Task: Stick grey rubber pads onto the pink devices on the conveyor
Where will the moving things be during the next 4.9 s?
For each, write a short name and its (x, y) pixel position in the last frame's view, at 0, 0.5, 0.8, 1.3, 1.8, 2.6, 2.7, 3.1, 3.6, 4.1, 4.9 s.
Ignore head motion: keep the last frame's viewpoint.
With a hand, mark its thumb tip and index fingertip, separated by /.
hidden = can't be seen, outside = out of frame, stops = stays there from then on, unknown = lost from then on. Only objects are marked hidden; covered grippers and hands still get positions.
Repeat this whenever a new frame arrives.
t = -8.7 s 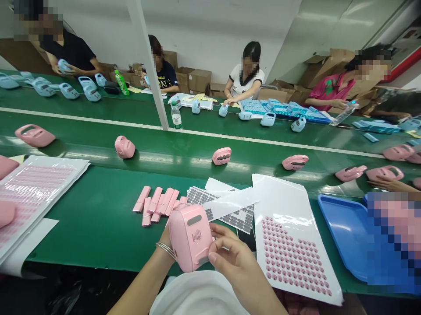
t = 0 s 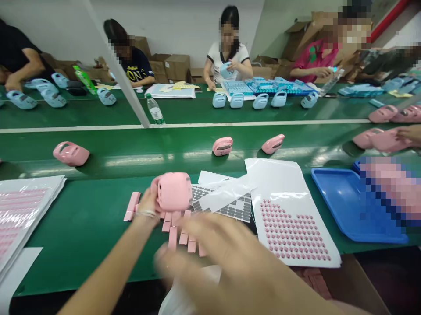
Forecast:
pink rounded device with handle: (173, 192) (173, 162) (173, 147) stops
slim pink plastic stick: hidden (213, 237) (213, 237) (208, 229) (260, 241) (299, 228) (310, 225) (316, 227) (320, 229) (319, 215) (363, 211)
slim pink plastic stick: hidden hidden hidden hidden (221, 229) (221, 229) (221, 229) (221, 229) (221, 229) (221, 229) (211, 233)
small round pink sticker: hidden hidden hidden hidden hidden (305, 210) (311, 211) (313, 215) (314, 218) hidden hidden

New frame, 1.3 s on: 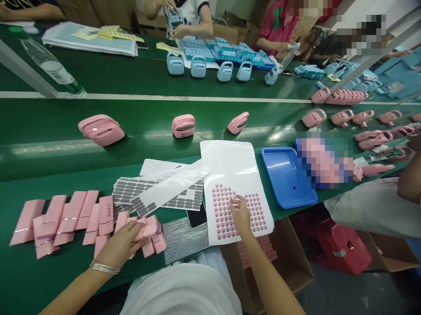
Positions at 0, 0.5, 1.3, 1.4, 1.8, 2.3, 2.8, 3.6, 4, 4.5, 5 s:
slim pink plastic stick: (149, 229) (201, 235) (236, 218) (244, 216) (250, 217) (252, 218) (259, 197) (295, 186) stops
slim pink plastic stick: hidden (165, 230) (165, 230) (165, 230) (165, 230) (165, 230) (165, 230) (168, 225) (216, 218) (256, 206) (274, 218)
slim pink plastic stick: hidden (157, 232) (157, 232) (157, 232) (157, 232) (157, 232) (157, 232) (155, 232) (173, 223) stops
small round pink sticker: hidden hidden (242, 200) (246, 202) (248, 205) (249, 207) hidden hidden hidden hidden hidden
small round pink sticker: hidden hidden hidden hidden hidden hidden hidden hidden (232, 190) (256, 198) (258, 208)
left hand: (147, 236)/(146, 229) (208, 228)/(201, 230) (236, 214)/(236, 218) (242, 214)/(241, 218) (249, 214)/(245, 216) (250, 217)/(245, 217) (226, 218)/(219, 210) (158, 226)/(154, 234) (207, 214)/(196, 212) (246, 215)/(232, 216) (262, 224)/(247, 206)
right hand: (231, 203)/(234, 195) (224, 185)/(228, 175) (244, 193)/(249, 183) (249, 198)/(255, 186) (251, 199)/(259, 188) (252, 201)/(261, 192) (256, 190)/(254, 191) (232, 189)/(232, 182) (231, 187)/(234, 181) (262, 194)/(261, 196) (263, 202)/(266, 198)

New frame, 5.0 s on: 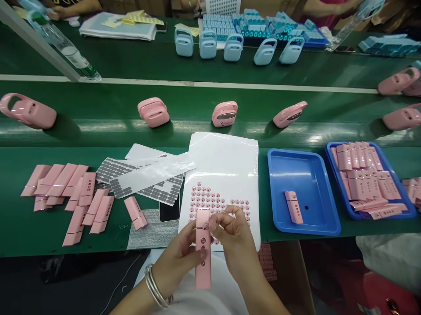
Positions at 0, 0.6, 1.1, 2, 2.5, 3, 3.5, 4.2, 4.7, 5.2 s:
slim pink plastic stick: (203, 249) (196, 241) (195, 247) (289, 204) (289, 208) stops
slim pink plastic stick: (136, 213) (136, 213) (136, 213) (136, 211) (170, 232) (181, 223) (203, 239) (203, 239) (245, 211) (287, 208)
slim pink plastic stick: (76, 226) (76, 226) (76, 226) (76, 226) (76, 226) (76, 226) (76, 226) (76, 226) (76, 226) (84, 215)
small round pink sticker: hidden hidden hidden hidden hidden (217, 194) (212, 218) (210, 222) hidden hidden
left hand: (209, 246)/(206, 217) (209, 243)/(203, 219) (210, 244)/(205, 220) (141, 198)/(126, 199) (171, 212)/(171, 206) (177, 218)/(169, 209) (207, 243)/(206, 228) (206, 245)/(206, 229) (170, 214)/(166, 205) (99, 210)/(81, 217)
right hand: (212, 219)/(228, 214) (212, 223)/(231, 215) (213, 222)/(230, 217) (284, 203)/(288, 198) (219, 196)/(224, 188) (219, 191)/(229, 188) (216, 215)/(236, 210) (216, 217)/(238, 211) (245, 202)/(252, 195) (262, 189)/(268, 183)

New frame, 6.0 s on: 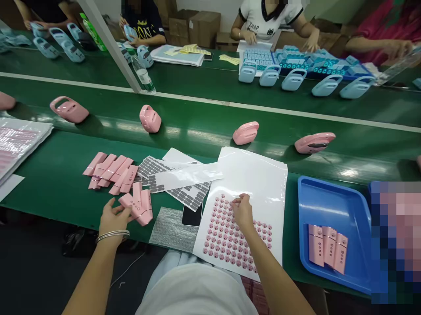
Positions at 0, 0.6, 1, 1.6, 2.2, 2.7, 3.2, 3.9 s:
slim pink plastic stick: (131, 207) (225, 231) (230, 235) (233, 236) (233, 237) (308, 230) (332, 240) (326, 240)
slim pink plastic stick: (137, 196) (145, 196) (145, 196) (145, 196) (145, 196) (143, 196) (141, 195) (189, 217)
small round pink sticker: (232, 203) (234, 219) (234, 222) (235, 223) (233, 222) hidden hidden hidden
left hand: (135, 205)/(119, 196) (220, 242)/(217, 228) (224, 250)/(221, 230) (225, 251)/(224, 230) (225, 251)/(225, 232) unknown
right hand: (233, 201)/(238, 196) (238, 217)/(253, 218) (238, 219)/(255, 218) (241, 220)/(258, 218) (239, 220)/(252, 219) (297, 224)/(303, 221) (292, 219)/(297, 212) (237, 210)/(241, 203)

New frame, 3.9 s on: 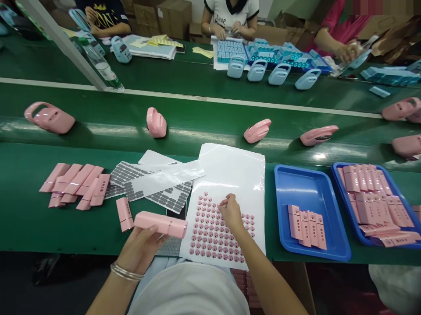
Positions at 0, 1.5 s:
slim pink plastic stick: (160, 225) (207, 246)
small round pink sticker: (219, 207) (213, 224)
left hand: (161, 223)/(155, 213) (196, 234)/(203, 251)
right hand: (220, 206)/(224, 198) (220, 223)/(234, 212)

